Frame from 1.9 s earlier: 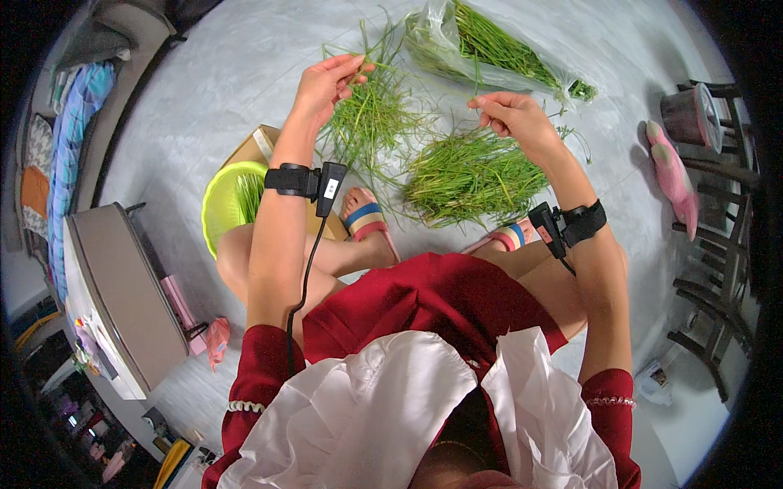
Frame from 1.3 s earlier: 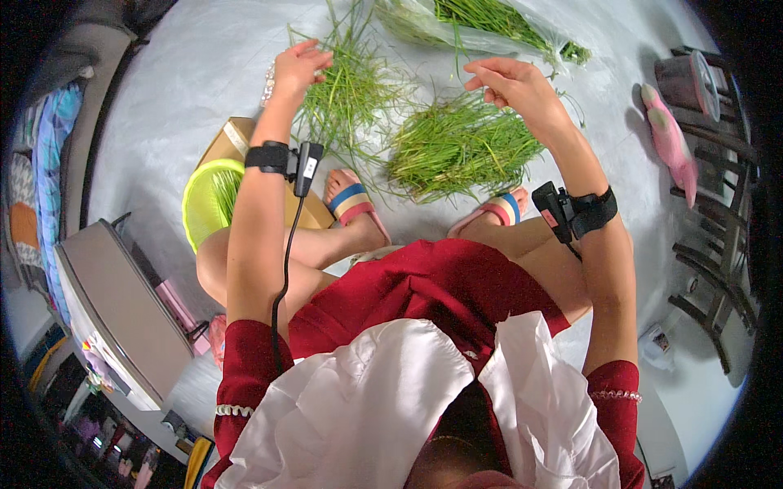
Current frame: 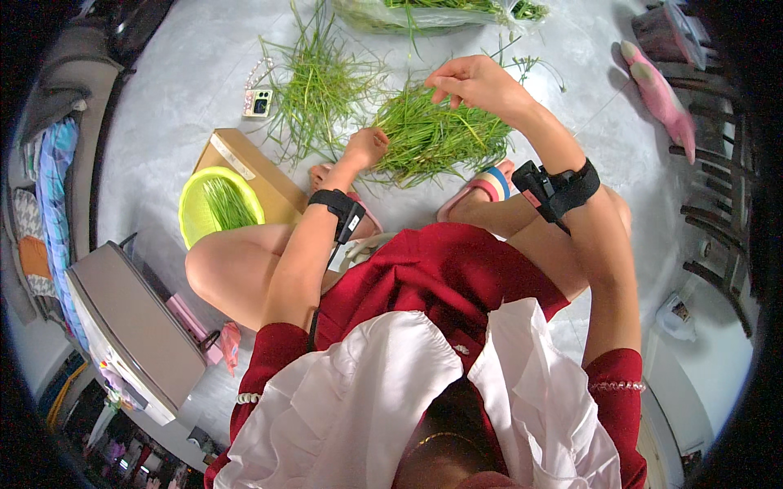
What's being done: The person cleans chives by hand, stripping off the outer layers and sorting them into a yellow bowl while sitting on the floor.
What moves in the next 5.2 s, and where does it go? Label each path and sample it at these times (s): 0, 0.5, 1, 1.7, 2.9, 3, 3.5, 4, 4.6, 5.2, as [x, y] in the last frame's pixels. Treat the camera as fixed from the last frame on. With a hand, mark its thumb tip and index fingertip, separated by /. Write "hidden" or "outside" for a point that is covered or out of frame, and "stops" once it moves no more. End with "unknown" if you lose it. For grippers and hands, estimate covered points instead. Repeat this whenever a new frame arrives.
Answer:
thin green chive stalk: hidden [377, 137] [354, 69] [366, 37] [363, 34] [362, 35] [362, 41] [288, 50] hidden hidden
left hand: [387, 148]/[387, 143] [378, 141]/[378, 136] [331, 64]/[334, 61] [324, 14]/[328, 8] [312, 6]/[325, 5] [308, 5]/[324, 6] [325, 11]/[344, 9] [249, 34]/[260, 32] [360, 113]/[356, 111] [373, 145]/[371, 138]
right hand: [439, 80]/[431, 84] [430, 89]/[430, 93] [378, 75]/[374, 65] [362, 26]/[355, 34] [368, 10]/[355, 19] [371, 8]/[358, 16] [360, 22]/[355, 32] [400, 84]/[406, 90] [439, 76]/[443, 84] [432, 83]/[434, 86]

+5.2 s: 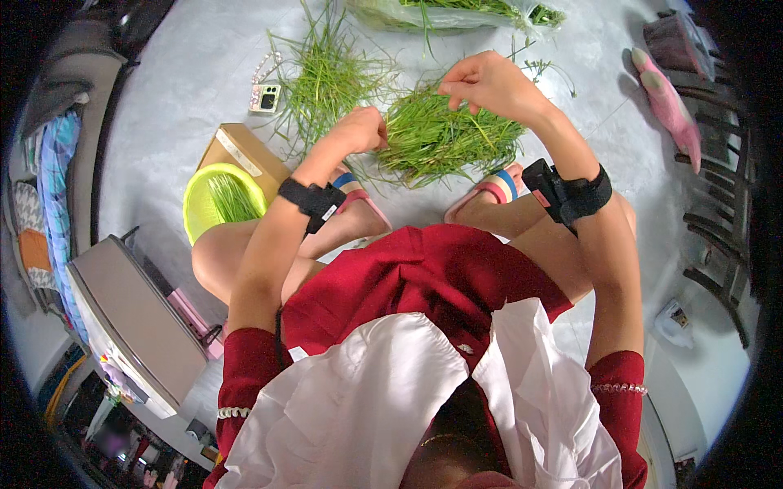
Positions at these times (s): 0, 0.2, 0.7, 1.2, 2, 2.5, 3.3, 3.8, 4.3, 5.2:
small bunch of green chives: [394, 137] [396, 132] [376, 72] [370, 36] [378, 37] [377, 33] [376, 29] [376, 28] [363, 34] [386, 3]
left hand: [383, 144]/[381, 136] [373, 131]/[371, 127] [339, 64]/[340, 61] [286, 47]/[282, 40] [336, 25]/[330, 9] [287, 30]/[277, 30] [318, 32]/[306, 15] outside [337, 5]/outside [372, 4]/[406, 4]
right hand: [448, 85]/[449, 87] [444, 96]/[445, 98] [389, 83]/[393, 78] [376, 40]/[376, 48] [378, 43]/[385, 52] [380, 38]/[381, 47] [376, 30]/[378, 39] [374, 31]/[376, 39] [357, 29]/[354, 40] outside

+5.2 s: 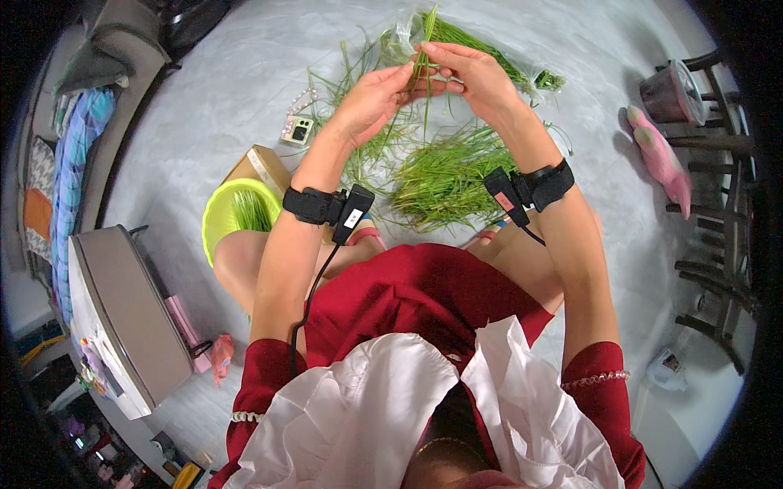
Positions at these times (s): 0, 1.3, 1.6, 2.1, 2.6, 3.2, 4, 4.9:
small bunch of green chives: [422, 64] [472, 82] [475, 85] [470, 83] [498, 67] [529, 99] [505, 116] [471, 108]
long green chive stalk: hidden hidden hidden hidden hidden [406, 180] [414, 159] [436, 116]
left hand: [412, 63]/[437, 66] [459, 138]/[467, 137] [456, 144]/[465, 142] [440, 153]/[451, 150] [349, 118]/[351, 115] [400, 179]/[399, 177] [395, 156]/[394, 150] [359, 92]/[361, 81]
right hand: [433, 50]/[423, 50] [499, 20]/[485, 18] [509, 18]/[495, 16] [504, 18]/[493, 16] [494, 32]/[490, 36] [517, 84]/[504, 87] [483, 118]/[477, 120] [442, 119]/[447, 121]

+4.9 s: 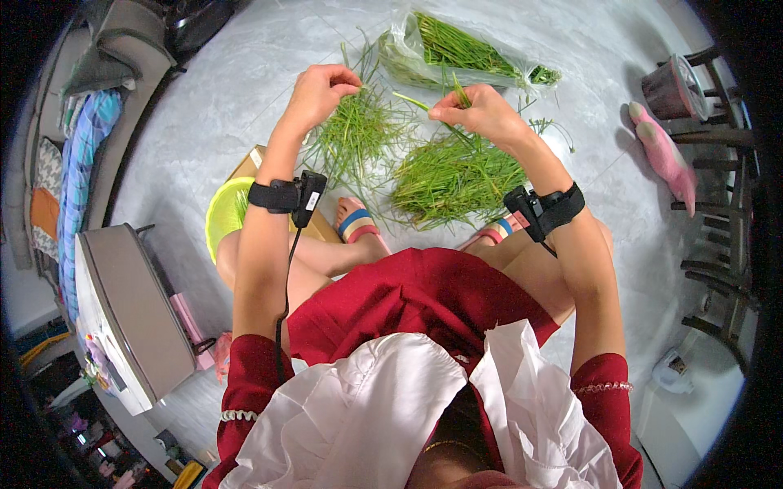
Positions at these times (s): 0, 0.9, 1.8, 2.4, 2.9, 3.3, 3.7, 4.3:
small bunch of green chives: [465, 103] [498, 92] [536, 80] [537, 83] [544, 92] [545, 107] [537, 102] [456, 109]
long green chive stalk: [431, 111] [457, 85] [485, 88] [475, 89] [537, 93] [542, 108] [535, 105] [449, 111]
green chive stalk with a pale base: hidden hidden hidden hidden hidden hidden [404, 203] [409, 118]
left hand: [356, 90]/[358, 79] [422, 90]/[445, 112] [429, 150]/[438, 146] [399, 151]/[408, 146] [369, 120]/[366, 112] [397, 200]/[393, 196] [396, 207]/[391, 200] [381, 108]/[381, 113]
right hand: [435, 113]/[442, 116] [487, 44]/[471, 45] [558, 37]/[545, 34] [548, 36]/[538, 39] [562, 50]/[549, 56] [561, 65]/[548, 70] [518, 65]/[518, 71] [425, 132]/[430, 126]

